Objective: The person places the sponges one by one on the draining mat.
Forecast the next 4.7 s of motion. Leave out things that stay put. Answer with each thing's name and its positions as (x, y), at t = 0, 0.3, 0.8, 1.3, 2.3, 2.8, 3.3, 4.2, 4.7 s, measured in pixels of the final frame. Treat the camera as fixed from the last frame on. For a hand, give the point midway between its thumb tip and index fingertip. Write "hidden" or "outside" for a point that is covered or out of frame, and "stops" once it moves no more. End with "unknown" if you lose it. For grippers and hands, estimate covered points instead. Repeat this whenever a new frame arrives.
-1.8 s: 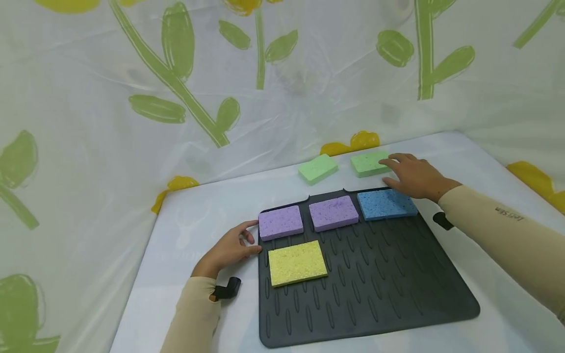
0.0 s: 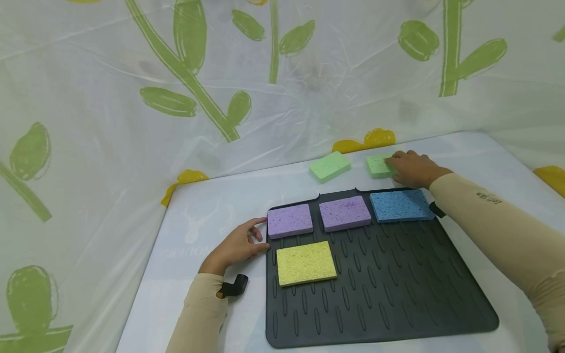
green speckled sponge: (386, 166) (387, 166) (387, 168) (389, 169) (393, 183) (383, 212) (371, 235) (362, 251) (362, 250)
right hand: (390, 169) (391, 170) (391, 171) (392, 172) (396, 190) (385, 215) (372, 240) (360, 256) (360, 257)

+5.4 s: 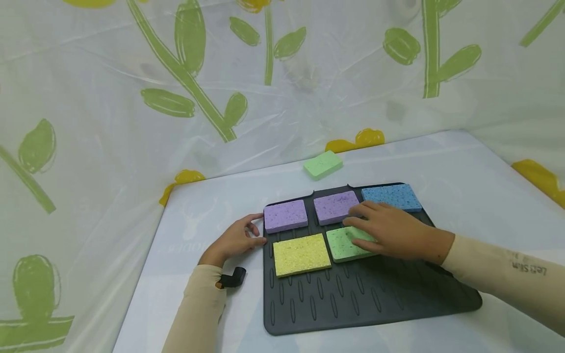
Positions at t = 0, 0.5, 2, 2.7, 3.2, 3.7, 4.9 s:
pale green sponge: (322, 165) (322, 165) (322, 165) (321, 164) (321, 164) (327, 166) (338, 164)
right hand: (347, 234) (343, 215) (338, 175) (328, 173) (326, 172) (332, 173) (344, 172)

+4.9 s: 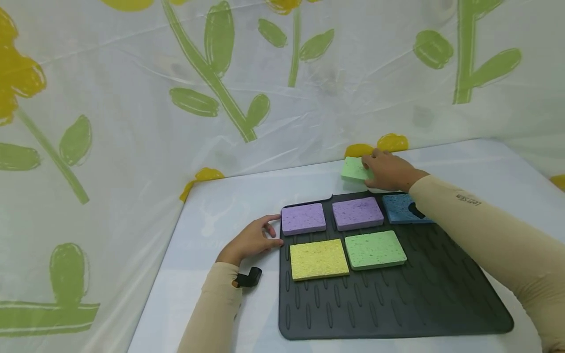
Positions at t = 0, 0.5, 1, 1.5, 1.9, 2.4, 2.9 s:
pale green sponge: (361, 170) (374, 174) (381, 184) (396, 200) (406, 214) (428, 227) (437, 244)
right hand: (366, 177) (379, 180) (388, 192) (403, 209) (414, 223) (434, 237) (445, 254)

